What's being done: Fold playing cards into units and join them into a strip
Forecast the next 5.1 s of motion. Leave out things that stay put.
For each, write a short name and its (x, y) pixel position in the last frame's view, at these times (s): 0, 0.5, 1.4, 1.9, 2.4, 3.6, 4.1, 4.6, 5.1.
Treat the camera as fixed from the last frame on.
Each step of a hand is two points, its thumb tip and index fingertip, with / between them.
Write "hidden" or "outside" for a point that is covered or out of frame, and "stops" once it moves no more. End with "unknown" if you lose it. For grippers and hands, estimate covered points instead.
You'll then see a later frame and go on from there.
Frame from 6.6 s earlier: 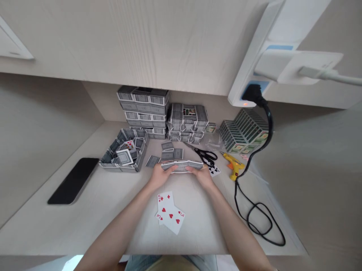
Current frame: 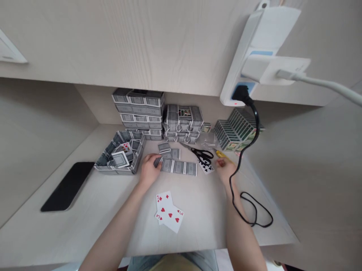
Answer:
strip of folded cards: (178, 167) (178, 167) (178, 167) (178, 167) (171, 174) (175, 178) stops
yellow glue gun: (223, 156) (228, 160) (228, 163) stops
black clubs playing card: (206, 167) (206, 167) (207, 167) (202, 172) (191, 170) (186, 164) (187, 163) (186, 164) (185, 167)
folded gray card unit: (157, 162) (157, 163) (157, 163) (162, 162) (166, 168) (170, 170) stops
left hand: (159, 163)/(161, 157) (160, 162)/(162, 159) (159, 162)/(162, 157) (165, 163)/(166, 155) (169, 173)/(171, 157) (173, 173)/(177, 161) (174, 174)/(178, 162) stops
right hand: (216, 161)/(217, 162) (218, 164)/(219, 165) (206, 169)/(211, 163) (202, 173)/(207, 177) (191, 172)/(190, 167) (188, 163)/(189, 165) (189, 162)/(191, 163) (189, 162)/(190, 164) (186, 165)/(189, 168)

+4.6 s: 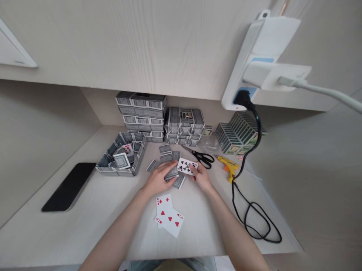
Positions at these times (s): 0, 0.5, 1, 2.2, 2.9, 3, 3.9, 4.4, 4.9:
black clubs playing card: (188, 166) (186, 170) (187, 172) (185, 174) (178, 166) (178, 166) (176, 162) stops
folded gray card unit: (171, 173) (172, 174) (173, 175) (175, 176) (169, 170) (169, 171) (167, 167) stops
folded gray card unit: (176, 156) (176, 156) (176, 156) (176, 156) (176, 155) (177, 155) (188, 159) stops
left hand: (175, 177)/(179, 163) (176, 178)/(179, 164) (177, 182)/(179, 165) (180, 182)/(182, 168) (175, 175)/(174, 163) (175, 174)/(174, 163) (172, 170)/(170, 159) stops
right hand: (190, 165)/(191, 167) (188, 168)/(190, 171) (189, 170)/(192, 172) (187, 169)/(187, 174) (179, 160)/(177, 149) (181, 161)/(179, 150) (194, 158)/(192, 159) (189, 161)/(191, 153) (189, 162)/(193, 157)

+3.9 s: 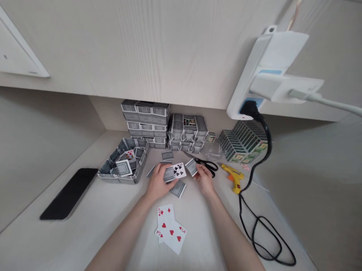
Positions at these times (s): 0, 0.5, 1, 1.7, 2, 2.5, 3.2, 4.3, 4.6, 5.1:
black clubs playing card: (179, 170) (178, 169) (177, 170) (180, 173) (177, 169) (176, 168) (178, 170) (179, 173) (180, 174) (182, 179)
folded gray card unit: (169, 175) (169, 175) (169, 174) (172, 177) (169, 174) (169, 173) (171, 173) (173, 174) (174, 176) (175, 180)
folded gray card unit: (192, 167) (189, 167) (190, 169) (191, 170) (191, 170) (191, 170) (192, 171) (192, 173) (191, 173) (191, 179)
left hand: (175, 179)/(173, 167) (174, 178)/(174, 166) (173, 177)/(173, 166) (175, 180)/(175, 168) (173, 177)/(171, 166) (173, 177)/(172, 166) (173, 178)/(173, 167) (176, 180)/(175, 169) (177, 183)/(176, 170) (178, 187)/(180, 174)
right hand: (197, 166)/(196, 167) (193, 169)/(194, 161) (192, 170)/(196, 165) (192, 170)/(197, 166) (192, 170)/(192, 163) (191, 170)/(192, 164) (190, 171)/(193, 166) (189, 171)/(189, 167) (189, 169)/(189, 167) (188, 172)/(185, 173)

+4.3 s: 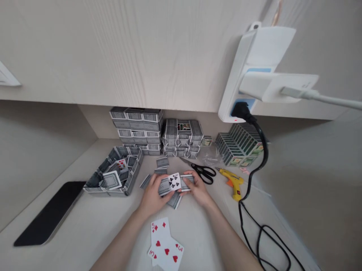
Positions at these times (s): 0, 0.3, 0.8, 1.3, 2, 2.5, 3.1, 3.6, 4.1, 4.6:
black clubs playing card: (175, 181) (176, 183) (178, 188) (177, 191) hidden hidden hidden hidden hidden hidden
three of hearts card: (167, 251) (167, 251) (167, 251) (167, 251) (167, 251) (165, 252) (169, 209) (187, 177) (183, 178) (184, 176)
folded gray card unit: (164, 186) (164, 189) (165, 194) (169, 196) (161, 192) (160, 197) stops
folded gray card unit: (187, 182) (186, 183) (185, 190) (180, 193) (174, 187) (173, 193) stops
folded gray card unit: (161, 171) (161, 171) (161, 171) (161, 171) (161, 171) (161, 171) (161, 171) (162, 177) (166, 178) (168, 173)
left hand: (171, 190)/(170, 177) (172, 193)/(172, 179) (174, 197)/(175, 183) (178, 200)/(177, 183) (172, 194)/(171, 179) (162, 181)/(164, 172) (162, 181)/(163, 174) (159, 180)/(163, 174) (163, 184)/(167, 176) (165, 183)/(167, 170)
right hand: (185, 179)/(186, 175) (185, 178)/(185, 175) (184, 180)/(181, 181) (181, 182)/(179, 182) (191, 176)/(192, 175) outside/(168, 232) (170, 209)/(174, 210) (189, 177)/(189, 179) (186, 182)/(189, 187) (186, 181)/(190, 186)

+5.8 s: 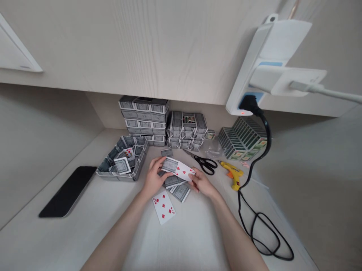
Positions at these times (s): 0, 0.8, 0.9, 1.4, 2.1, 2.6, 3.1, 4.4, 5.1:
three of hearts card: (185, 172) (187, 175) (188, 174) (188, 175) (187, 174) (187, 174) (189, 175) (169, 162) (174, 162)
folded gray card unit: (170, 165) (172, 168) (172, 168) (172, 169) (173, 168) (174, 168) (177, 169) (156, 160) (161, 161)
folded gray card unit: (167, 153) (167, 153) (167, 153) (167, 153) (167, 153) (167, 153) (167, 153) (167, 151) (185, 158)
left hand: (171, 172)/(167, 158) (173, 176)/(169, 160) (173, 176)/(170, 161) (174, 177)/(171, 163) (175, 177)/(170, 159) (175, 178)/(171, 162) (179, 180)/(174, 163) (157, 159)/(157, 163) (163, 163)/(164, 162)
right hand: (188, 174)/(190, 177) (190, 176)/(190, 177) (190, 176)/(190, 177) (190, 176)/(191, 178) (190, 176)/(190, 177) (189, 176)/(190, 177) (188, 176)/(190, 177) (172, 163)/(168, 159) (180, 166)/(184, 156)

